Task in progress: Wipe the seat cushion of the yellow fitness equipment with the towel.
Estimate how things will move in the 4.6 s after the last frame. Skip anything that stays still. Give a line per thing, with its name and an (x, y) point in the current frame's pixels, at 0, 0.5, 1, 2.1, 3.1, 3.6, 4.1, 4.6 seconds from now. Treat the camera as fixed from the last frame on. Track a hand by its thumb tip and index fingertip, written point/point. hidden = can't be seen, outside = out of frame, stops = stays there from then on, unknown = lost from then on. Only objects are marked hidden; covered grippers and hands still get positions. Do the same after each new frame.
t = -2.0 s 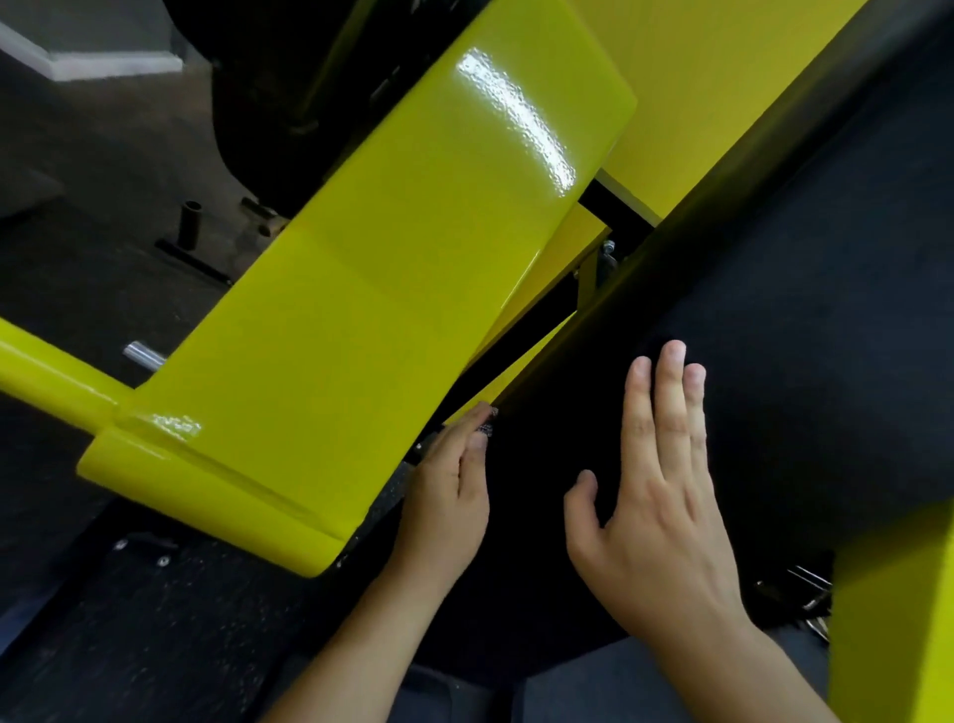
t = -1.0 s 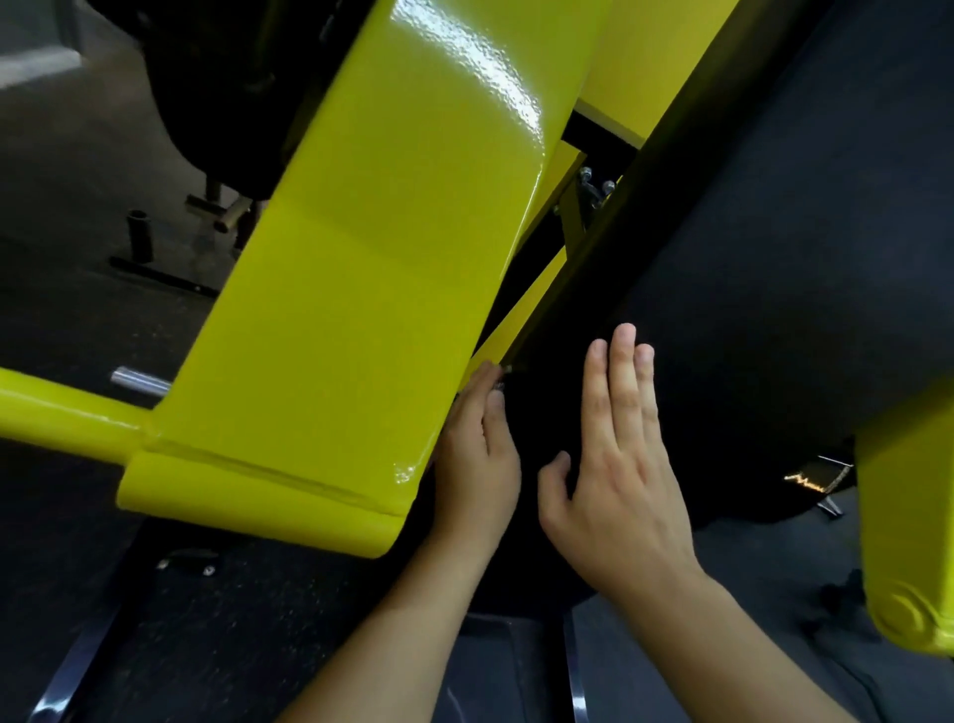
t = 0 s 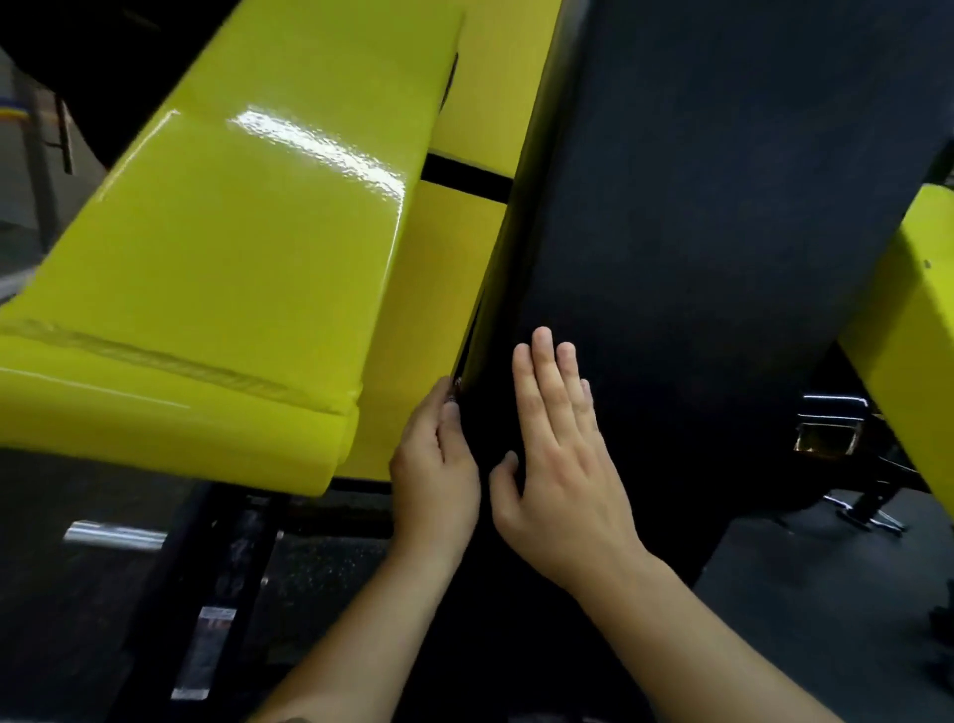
small teal towel: (453, 392) (459, 439) (423, 558) (415, 563) (418, 560) (412, 603) (402, 627) (393, 649)
left hand: (448, 406)/(450, 377) (453, 456)/(459, 415) (425, 567)/(431, 530) (408, 578)/(416, 541) (410, 573)/(415, 538) (410, 622)/(414, 579) (400, 579)/(414, 550) (391, 665)/(396, 632)
right hand: (513, 458)/(529, 351) (489, 473)/(508, 402) (480, 529)/(487, 471) (466, 568)/(485, 512) (469, 613)/(482, 554) (466, 611)/(478, 554) (454, 634)/(465, 580) (453, 636)/(465, 582)

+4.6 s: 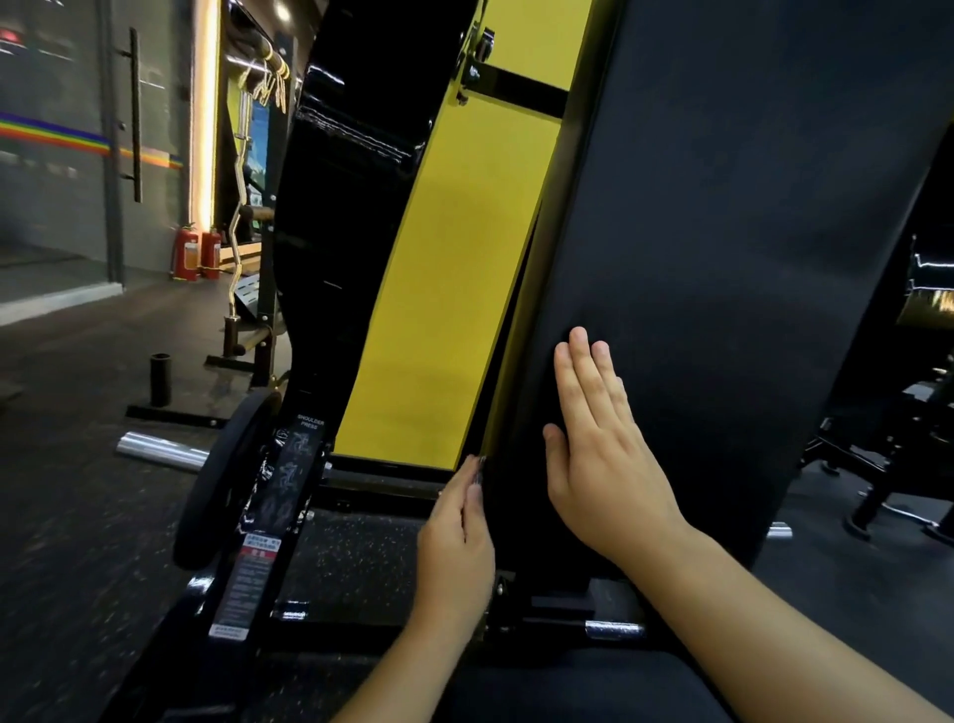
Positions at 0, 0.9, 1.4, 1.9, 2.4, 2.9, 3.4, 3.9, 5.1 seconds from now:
small teal towel: (479, 471) (468, 507) (608, 678) outside outside outside outside outside (736, 693)
left hand: (478, 486)/(481, 455) (464, 518)/(474, 493) (628, 671)/(634, 650) outside (544, 711)/(553, 699) outside (568, 672)/(585, 702) outside (644, 592)/(654, 601)
right hand: (556, 425)/(571, 349) (572, 480)/(573, 403) (698, 668)/(674, 587) outside/(689, 706) outside outside outside outside (880, 662)/(854, 667)

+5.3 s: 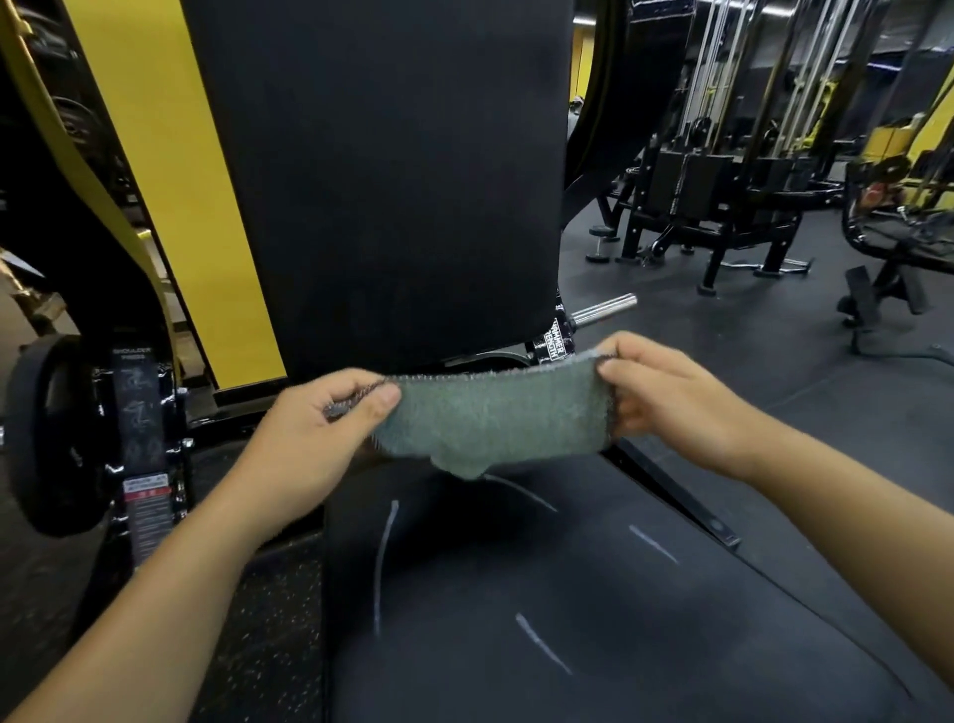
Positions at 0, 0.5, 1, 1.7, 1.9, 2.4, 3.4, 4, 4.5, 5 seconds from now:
small teal towel: (496, 417) (511, 552) (510, 548) (558, 551) (555, 550) (561, 544) (544, 544) hidden hidden hidden
left hand: (395, 388)/(412, 399) (427, 514)/(431, 516) (453, 518)/(443, 512) (513, 472)/(511, 463) (528, 515)/(536, 489) (521, 504)/(517, 488) (453, 487)/(489, 487) (413, 486)/(417, 463) (403, 482)/(409, 453) (399, 478)/(408, 454)
right hand: (599, 367)/(590, 386) (601, 502)/(593, 513) (595, 500)/(592, 500) (606, 503)/(604, 504) (575, 534)/(587, 516) (588, 496)/(571, 472) (564, 545)/(535, 522) (528, 534)/(499, 488) (473, 465)/(473, 433) (534, 456)/(515, 423)

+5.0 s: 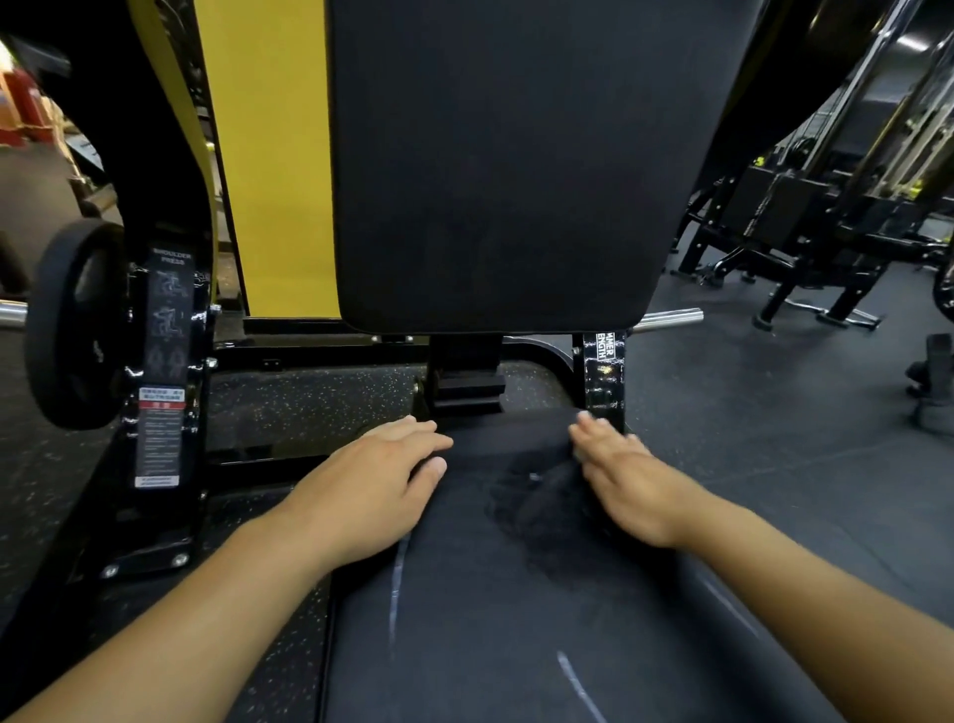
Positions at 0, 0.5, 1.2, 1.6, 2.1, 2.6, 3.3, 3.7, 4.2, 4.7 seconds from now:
small teal towel: hidden hidden (446, 479) (582, 430) (457, 492) (495, 420) (559, 413) (462, 438) (459, 474) (481, 455)
left hand: (441, 454)/(452, 428) (439, 443)/(454, 416) (418, 446)/(436, 420) (398, 446)/(419, 420) (371, 436)/(395, 414) (364, 433)/(390, 410) (358, 426)/(383, 403) (353, 428)/(374, 410) (356, 427)/(377, 411) (345, 429)/(368, 409)
right hand: (589, 463)/(572, 420) (498, 531)/(460, 469) (477, 495)/(438, 440) (613, 455)/(591, 415) (504, 503)/(441, 449) (515, 435)/(494, 414) (579, 421)/(556, 400) (444, 463)/(410, 425) (467, 459)/(452, 422) (419, 454)/(422, 418)

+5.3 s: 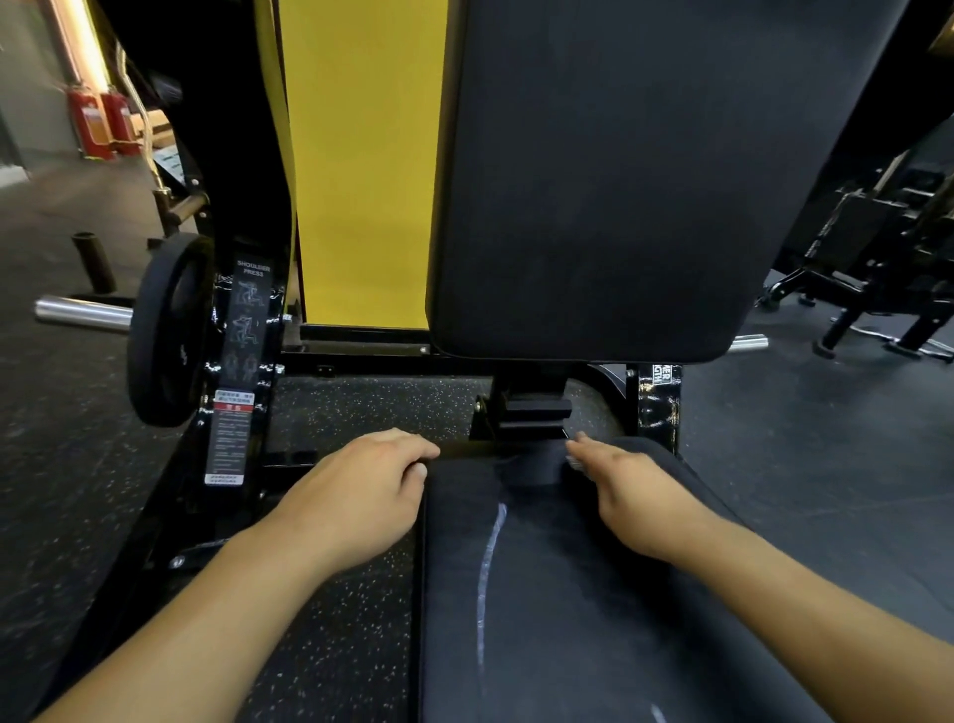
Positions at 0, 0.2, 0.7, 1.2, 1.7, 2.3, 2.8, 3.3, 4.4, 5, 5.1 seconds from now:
small teal towel: (577, 464) (477, 466) (458, 479) (529, 467) (502, 586) (473, 539) (503, 516) (502, 605) (489, 588) hidden hidden
left hand: (420, 454)/(441, 437) (433, 457)/(453, 440) (400, 448)/(427, 433) (418, 484)/(433, 443) (391, 481)/(412, 445) (394, 481)/(411, 443) (415, 475)/(433, 443) (407, 476)/(426, 444) (392, 488)/(421, 464) stops
right hand: (608, 478)/(569, 436) (510, 474)/(467, 436) (464, 477)/(454, 444) (556, 479)/(526, 437) (505, 619)/(449, 569) (497, 542)/(452, 504) (543, 514)/(480, 475) (486, 665)/(427, 628) (531, 611)/(448, 576) (519, 675)/(432, 633) (530, 664)/(444, 625)

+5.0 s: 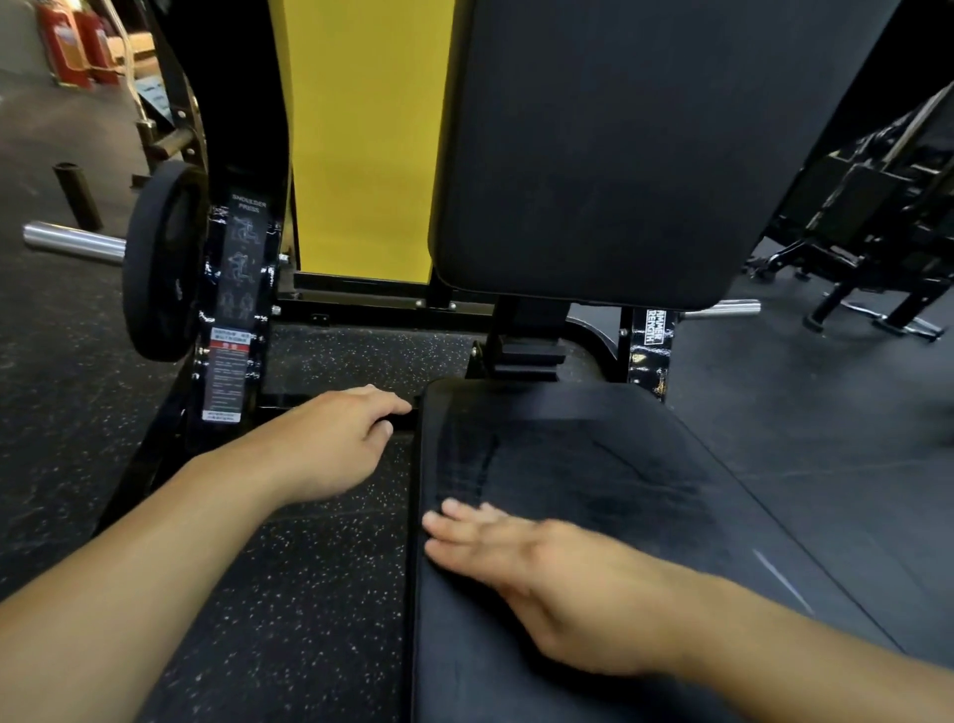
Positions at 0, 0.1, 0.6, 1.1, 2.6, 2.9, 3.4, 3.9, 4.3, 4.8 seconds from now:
small teal towel: hidden hidden hidden hidden (607, 526) (615, 475) (627, 513) (644, 567) (670, 551) (691, 479)
left hand: (391, 418)/(416, 396) (397, 414)/(421, 394) (375, 411)/(393, 388) (396, 409)/(405, 369) (392, 445)/(413, 407) (402, 446)/(424, 408) (480, 446)/(498, 406) (625, 506)/(635, 467) (745, 617)/(700, 525) (758, 505)/(742, 451)
right hand: (509, 571)/(431, 534) (519, 563)/(441, 529) (465, 419)/(415, 390) (487, 434)/(428, 398) (627, 582)/(540, 538) (638, 479)/(596, 437) (669, 493)/(628, 440) (745, 543)/(712, 498) (914, 669)/(899, 571) (884, 642)/(899, 557)

